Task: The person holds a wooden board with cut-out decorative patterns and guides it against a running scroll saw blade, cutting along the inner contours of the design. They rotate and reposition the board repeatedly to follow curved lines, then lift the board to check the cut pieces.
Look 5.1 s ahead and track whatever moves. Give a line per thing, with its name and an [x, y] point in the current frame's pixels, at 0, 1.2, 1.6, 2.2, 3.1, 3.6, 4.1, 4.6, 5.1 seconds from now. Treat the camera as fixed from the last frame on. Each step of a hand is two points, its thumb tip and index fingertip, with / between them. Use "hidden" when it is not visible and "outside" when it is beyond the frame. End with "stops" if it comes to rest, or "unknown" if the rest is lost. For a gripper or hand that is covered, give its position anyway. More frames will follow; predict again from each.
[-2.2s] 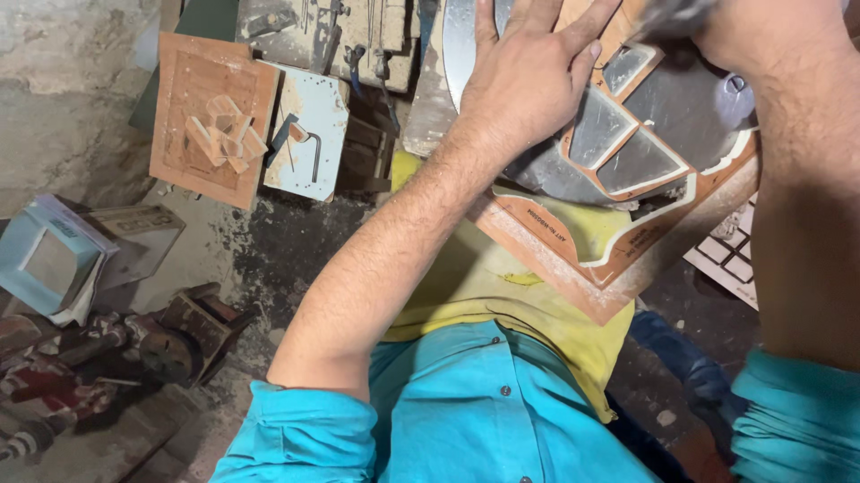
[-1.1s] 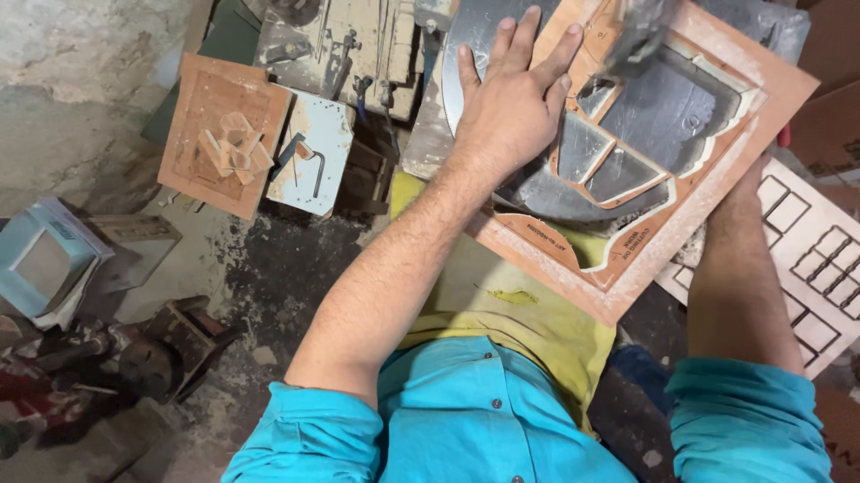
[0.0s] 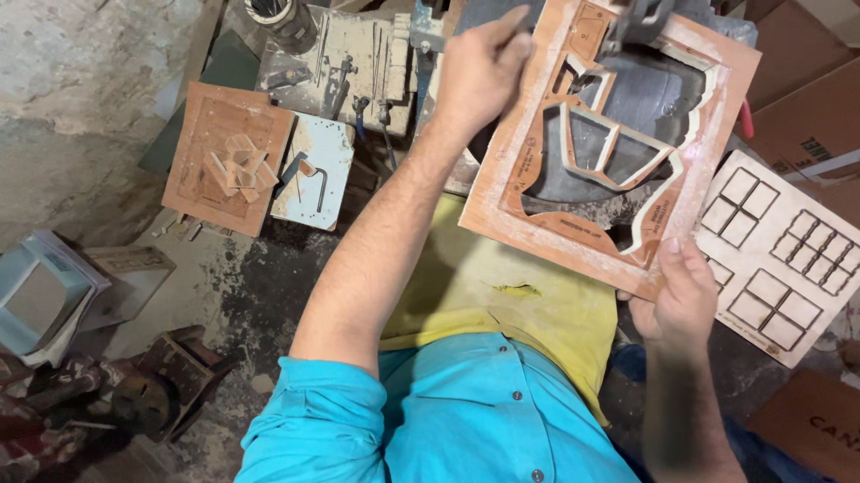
wooden board with cut-out patterns: [611, 141] hidden hidden [594, 142] [594, 142] [594, 142] [603, 134] [656, 153] [684, 170]
small wooden cut-out piece: hidden [307, 208] [292, 183] stops
scroll saw upper arm with blade clamp: [642, 20] hidden hidden [603, 43] [615, 38] [682, 53] hidden hidden hidden
left hand: [540, 44]/outside [337, 195]/[308, 193] [326, 189]/[306, 185] [613, 94]/[608, 43] [609, 85]/[591, 77] [580, 82]/[583, 51] [527, 91]/[511, 51] [546, 58]/[553, 42] [565, 35]/[606, 61]

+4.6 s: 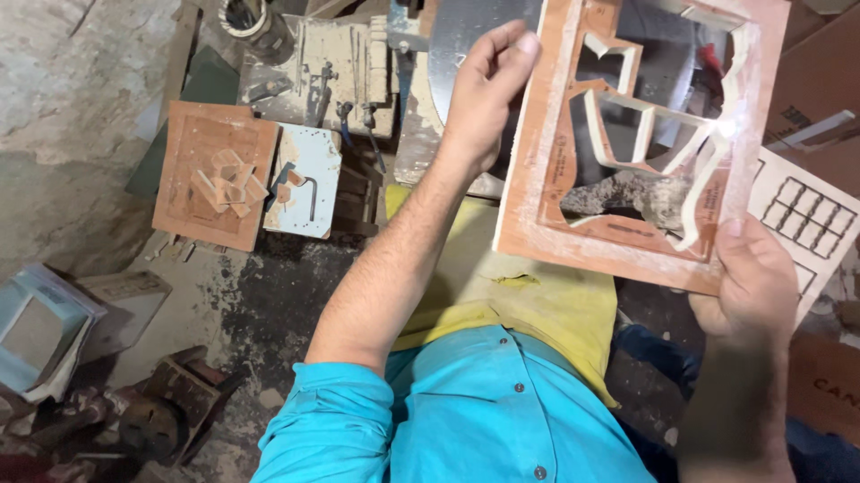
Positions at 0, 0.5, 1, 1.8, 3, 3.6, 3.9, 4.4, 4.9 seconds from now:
wooden board with cut-out patterns: [642, 131] [671, 146] [668, 151] [668, 153] [669, 152] [669, 151] [626, 154] [618, 152] [608, 151]
left hand: [526, 48]/[531, 31] [542, 23]/[585, 46] [556, 30]/[584, 47] [558, 33]/[581, 48] [561, 36]/[582, 57] [559, 39]/[579, 61] [516, 62]/[494, 37] [580, 94]/[580, 19] [587, 61]/[574, 6]
right hand: [733, 219]/[702, 200] [746, 238]/[715, 216] [742, 242]/[715, 222] [739, 242]/[715, 219] [734, 248]/[710, 228] [733, 246]/[712, 224] [694, 235]/[678, 216] [720, 129]/[780, 72] [630, 14]/outside

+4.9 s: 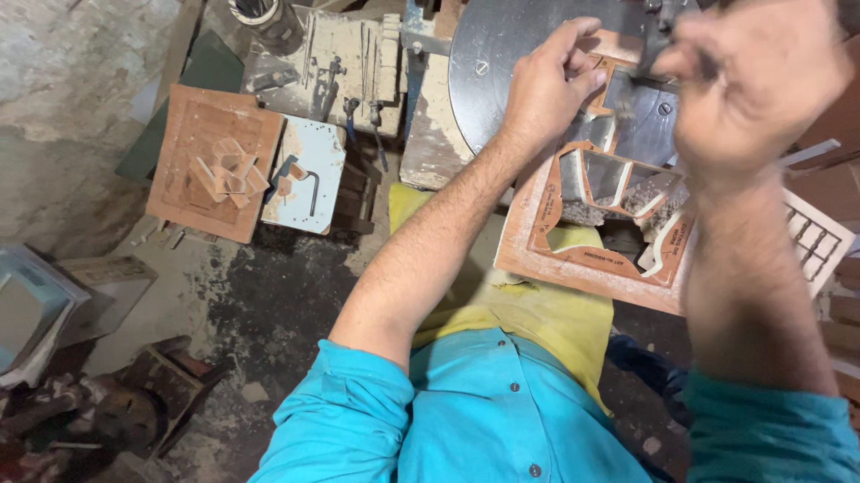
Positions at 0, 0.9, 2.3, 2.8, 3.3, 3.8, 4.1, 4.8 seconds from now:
wooden board with cut-out patterns: [625, 168] [627, 170] [630, 167] [602, 169] [506, 28] [510, 45] [507, 57] [511, 72]
scroll saw upper arm with blade clamp: [665, 34] [653, 41] [633, 50] [629, 39] stops
left hand: [600, 75]/[593, 21] [613, 71]/[604, 40] [611, 83]/[598, 59] [543, 104]/[559, 60] [549, 71]/[559, 35] [536, 136]/[538, 92] [541, 136]/[542, 94] [426, 59]/[420, 52]
right hand: [657, 36]/[693, 8] [638, 84]/[629, 79] [607, 67]/[627, 57] unknown

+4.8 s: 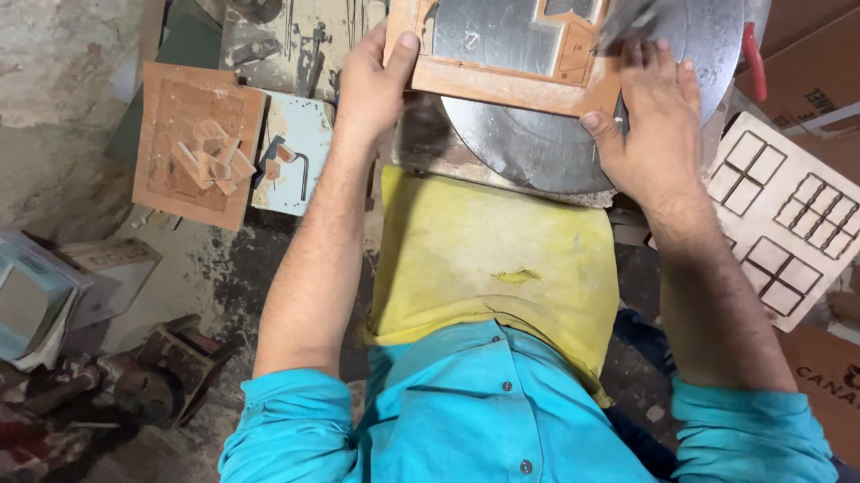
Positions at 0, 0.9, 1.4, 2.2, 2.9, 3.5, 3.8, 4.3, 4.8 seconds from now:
wooden board with cut-out patterns: [508, 40] [510, 51] [515, 50] [505, 37] [497, 37] [495, 35] [493, 40] [458, 43] [458, 75]
left hand: [411, 29]/[405, 19] [413, 28]/[421, 44] [411, 28]/[419, 36] [408, 46]/[415, 51] [406, 46]/[412, 58] [402, 64]/[408, 74] [403, 89]/[413, 93] [426, 157]/[432, 165] [468, 200]/[469, 220]
right hand: [587, 114]/[629, 52] [581, 118]/[631, 47] [584, 115]/[627, 52] [586, 117]/[622, 52] [587, 117]/[612, 61] [578, 112]/[614, 53] [567, 107]/[611, 53] [587, 108]/[609, 63] [609, 98]/[612, 73]

